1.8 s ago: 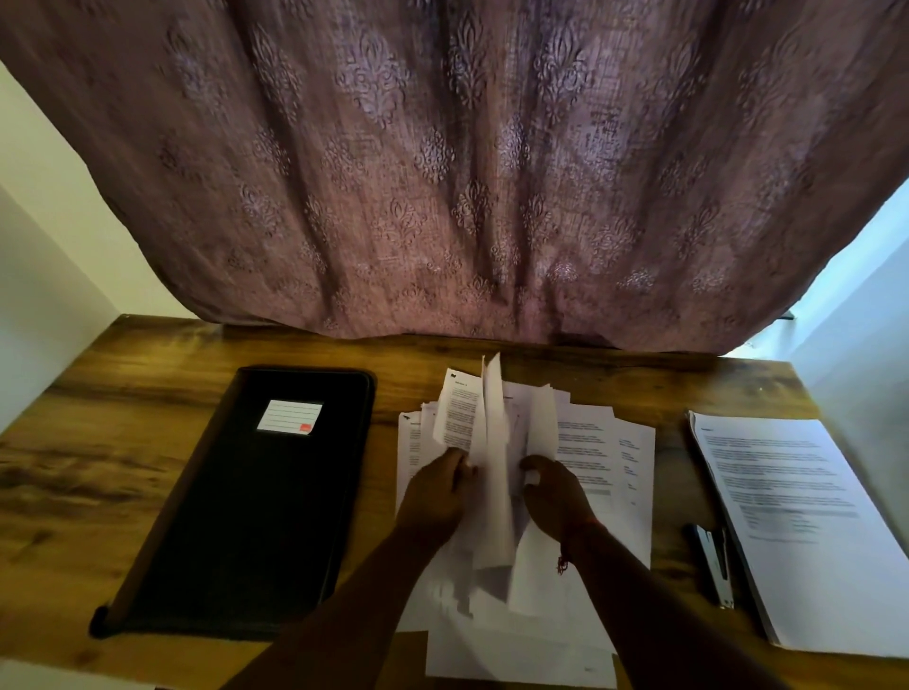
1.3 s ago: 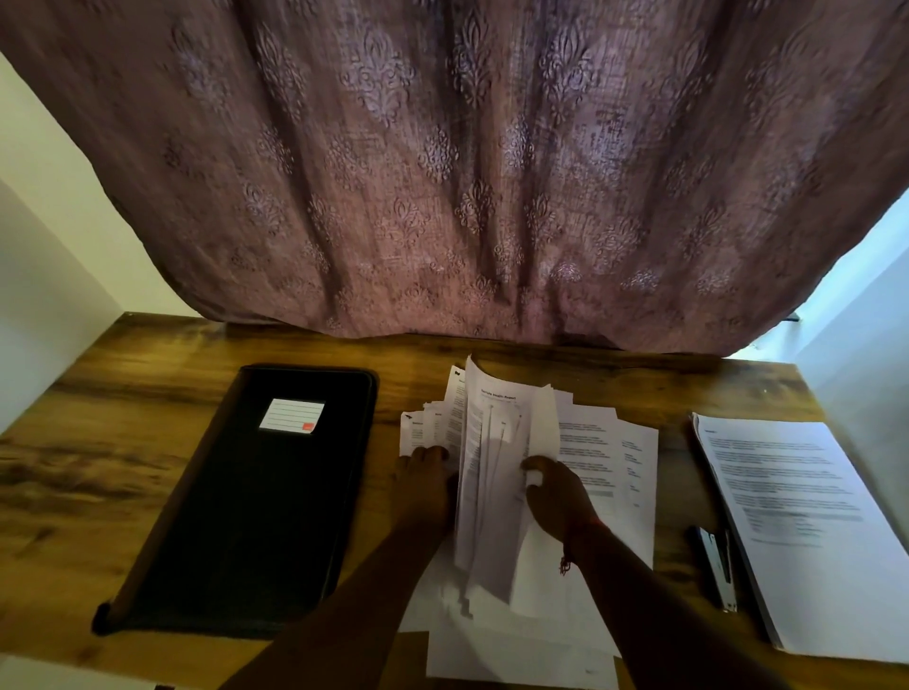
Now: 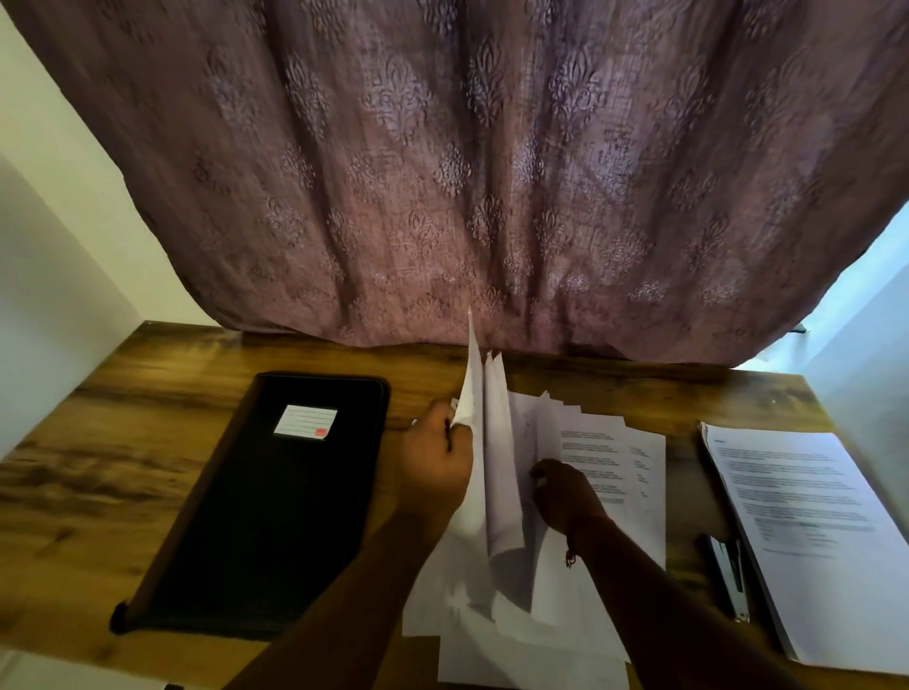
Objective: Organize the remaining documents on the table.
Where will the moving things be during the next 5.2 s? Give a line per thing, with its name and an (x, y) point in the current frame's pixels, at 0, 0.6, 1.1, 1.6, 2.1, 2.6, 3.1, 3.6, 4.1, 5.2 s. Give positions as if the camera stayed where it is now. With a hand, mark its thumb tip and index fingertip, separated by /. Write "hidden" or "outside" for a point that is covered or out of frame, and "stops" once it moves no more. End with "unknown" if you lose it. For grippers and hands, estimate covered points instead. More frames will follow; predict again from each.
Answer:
loose pile of printed papers: (537, 512) (550, 561) (592, 511) (532, 513) (524, 517) (523, 520) (513, 515) (518, 515) (522, 513) (526, 517)
printed white sheet: (469, 427) (514, 414) (485, 471) hidden hidden hidden hidden hidden hidden hidden
left hand: (458, 418)/(457, 420) (434, 403)/(442, 403) (453, 482)/(445, 460) (500, 505)/(506, 483) (443, 477)/(435, 461) (434, 464)/(442, 466) (471, 467)/(455, 467) (483, 477)/(490, 483) (514, 510)/(485, 469) (502, 479)/(472, 470)
right hand: (536, 486)/(530, 474) (568, 459)/(560, 466) (591, 461)/(577, 435) (501, 460)/(502, 445) (516, 474)/(517, 459) (516, 477)/(515, 457) (516, 482)/(517, 457) (514, 473)/(519, 469) (523, 471)/(526, 472) (539, 491)/(535, 473)

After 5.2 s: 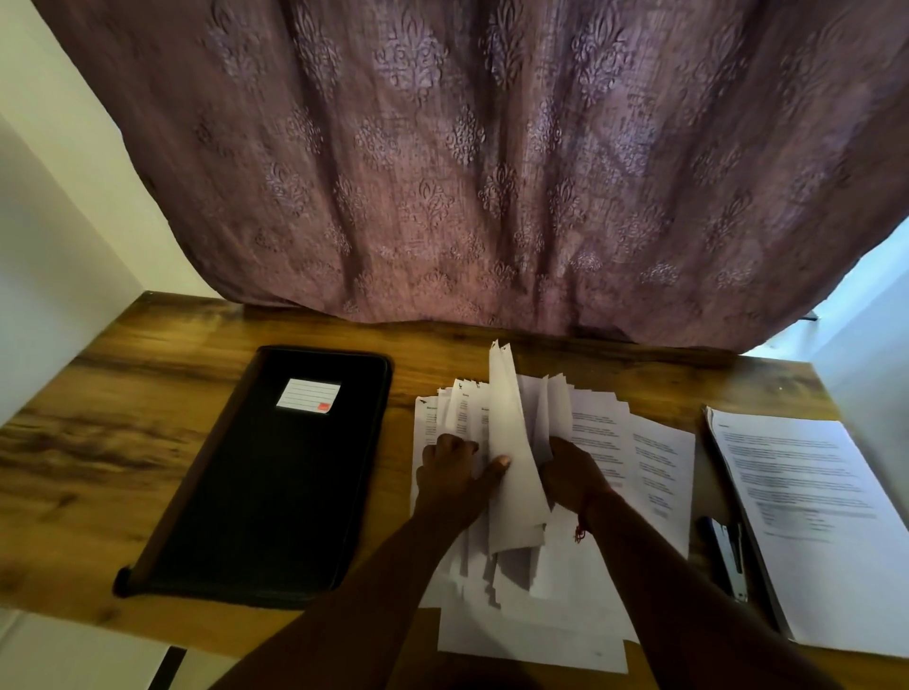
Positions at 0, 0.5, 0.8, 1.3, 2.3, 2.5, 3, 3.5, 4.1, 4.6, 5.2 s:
loose pile of printed papers: (528, 495) (534, 499) (547, 500) (541, 500) (540, 500) (539, 500) (540, 500) (545, 503) stops
printed sheet with heading: hidden hidden hidden hidden hidden hidden hidden hidden hidden (499, 422) (450, 348)
left hand: (506, 457)/(475, 448) (502, 463)/(504, 446) (536, 458)/(539, 457) (524, 474)/(509, 464) (501, 463)/(489, 441) (502, 448)/(494, 446) (495, 468)/(479, 453) (536, 482)/(519, 450) (560, 451)/(545, 419) (497, 421)/(499, 419) (428, 357)/(434, 338)
right hand: (542, 470)/(539, 452) (552, 453)/(550, 436) (550, 434)/(547, 440) (541, 447)/(541, 453) (558, 466)/(553, 444) (558, 467)/(554, 446) (558, 470)/(553, 446) (550, 448)/(547, 453) (551, 446)/(549, 456) (550, 456)/(550, 443) (550, 456)/(547, 461)

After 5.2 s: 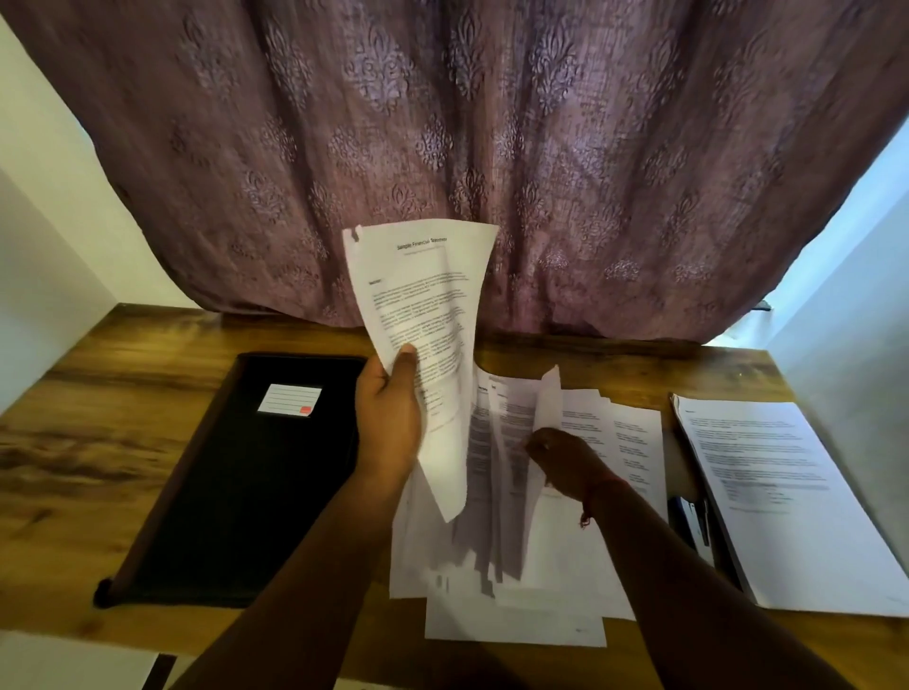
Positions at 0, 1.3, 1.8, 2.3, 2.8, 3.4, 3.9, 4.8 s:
loose pile of printed papers: (528, 495) (539, 485) (530, 491) (513, 492) (510, 489) (514, 490) (515, 484) (520, 484)
left hand: (406, 350)/(410, 333) (469, 464)/(471, 459) (512, 440)/(519, 438) (454, 462)/(437, 444) (453, 462)/(433, 448) (506, 460)/(506, 457) (496, 464)/(496, 450) (496, 449)/(502, 436)
right hand: (527, 444)/(525, 450) (463, 497)/(470, 428) (486, 490)/(504, 450) (507, 457)/(514, 397) (501, 453)/(509, 455) (502, 428)/(511, 433) (513, 432)/(520, 430) (507, 425)/(520, 423)

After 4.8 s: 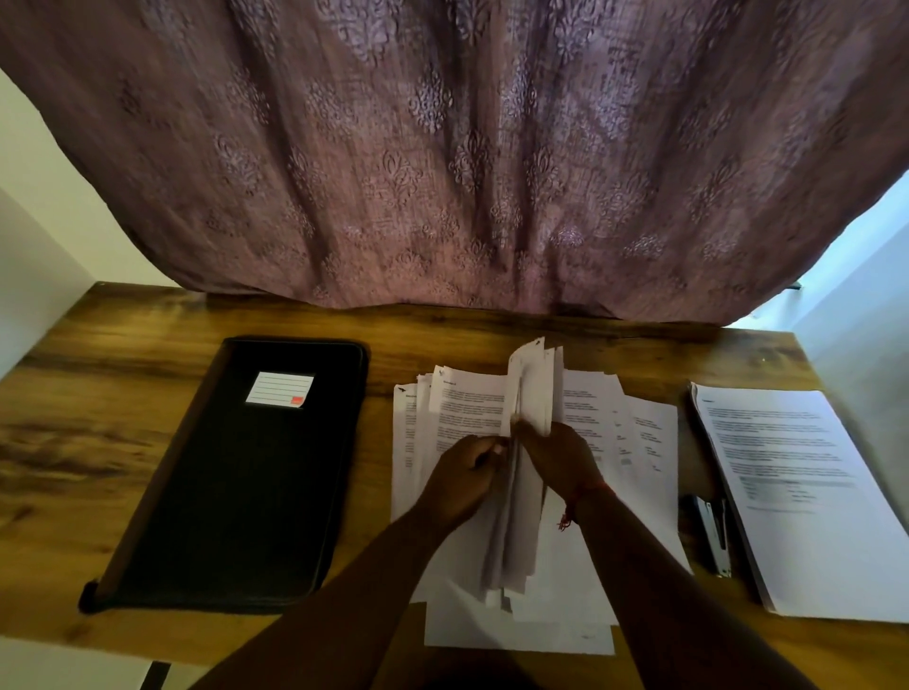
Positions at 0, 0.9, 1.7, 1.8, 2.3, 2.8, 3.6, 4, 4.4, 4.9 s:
loose pile of printed papers: (525, 484) (522, 485) (522, 488) (520, 488) (519, 489) (518, 491) (522, 486) (531, 503) (606, 513) (552, 502)
pair of printed sheets: hidden hidden hidden hidden hidden hidden (462, 421) (481, 334) (498, 441) (478, 477)
left hand: (500, 447)/(506, 431) (454, 432)/(449, 422) (470, 437)/(459, 422) (481, 444)/(468, 410) (478, 460)/(472, 450) (469, 459)/(460, 445) (452, 400)/(442, 366) (445, 339)/(459, 278) (435, 424)/(444, 362) (457, 466)/(434, 399)
right hand: (512, 422)/(526, 417) (520, 444)/(529, 430) (520, 442)/(528, 432) (518, 441)/(528, 432) (520, 438)/(531, 439) (517, 444)/(530, 430) (509, 434)/(524, 430) (492, 431)/(508, 460) (613, 430)/(594, 423) (500, 459)/(498, 443)

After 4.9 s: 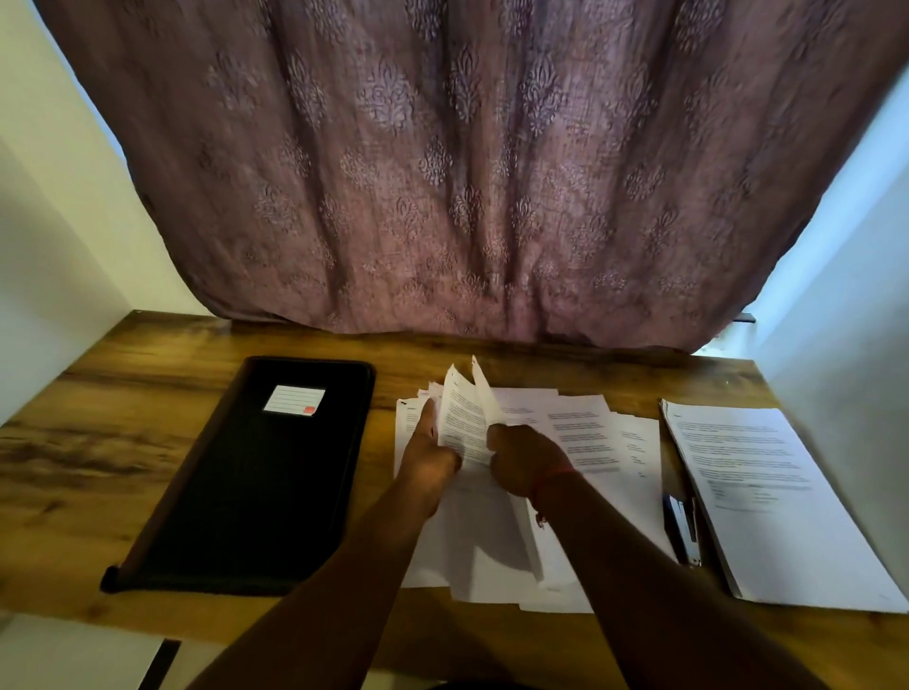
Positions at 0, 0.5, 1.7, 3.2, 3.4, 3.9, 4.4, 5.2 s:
loose pile of printed papers: (537, 491) (510, 499) (509, 487) stops
left hand: (454, 458)/(434, 401) (485, 464)/(503, 442) (445, 459)/(452, 456) (461, 425)/(466, 438) (435, 420)/(450, 422) (471, 457)/(477, 444) (464, 447)/(437, 422) (449, 442)/(435, 433)
right hand: (491, 452)/(490, 440) (489, 422)/(493, 422) (498, 457)/(498, 456) (500, 458)/(500, 459) (502, 454)/(499, 457) (504, 456)/(506, 456) (501, 459)/(502, 455) (501, 453)/(499, 452)

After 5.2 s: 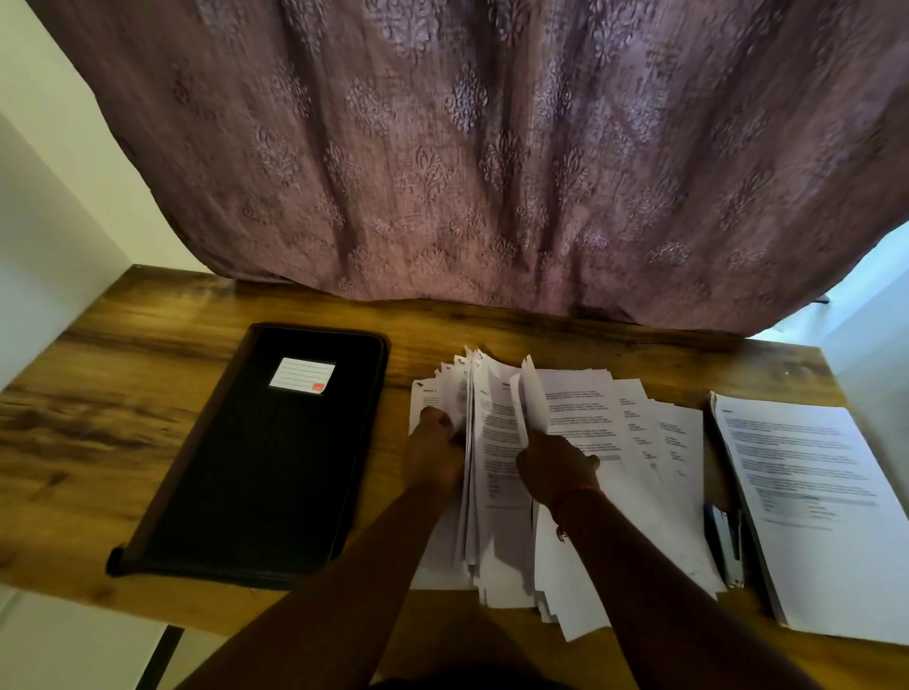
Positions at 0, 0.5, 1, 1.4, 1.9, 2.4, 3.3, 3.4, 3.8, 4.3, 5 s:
loose pile of printed papers: (525, 487) (523, 485) (527, 488) (526, 488) (529, 487) (547, 496) (588, 506) (585, 505) (586, 497) (555, 485) (545, 488)
small bunch of printed sheets: hidden hidden hidden (476, 407) (484, 409) (513, 268) (479, 467) (473, 462) (481, 379) (473, 489) hidden
left hand: (468, 433)/(453, 421) (495, 467)/(485, 454) (472, 436)/(460, 439) (491, 439)/(482, 434) (481, 417)/(473, 407) (479, 322)/(472, 274) (438, 432)/(429, 387) (430, 422)/(419, 376) (425, 361)/(399, 300) (443, 438)/(458, 427) (450, 428)/(460, 427)
right hand: (525, 449)/(522, 446) (521, 454)/(525, 447) (526, 448)/(525, 447) (523, 452)/(524, 449) (525, 442)/(529, 442) (525, 446)/(529, 437) (551, 434)/(557, 444) (554, 426)/(564, 450) (577, 400)/(573, 397) (477, 440)/(469, 400) (457, 476)/(457, 408)

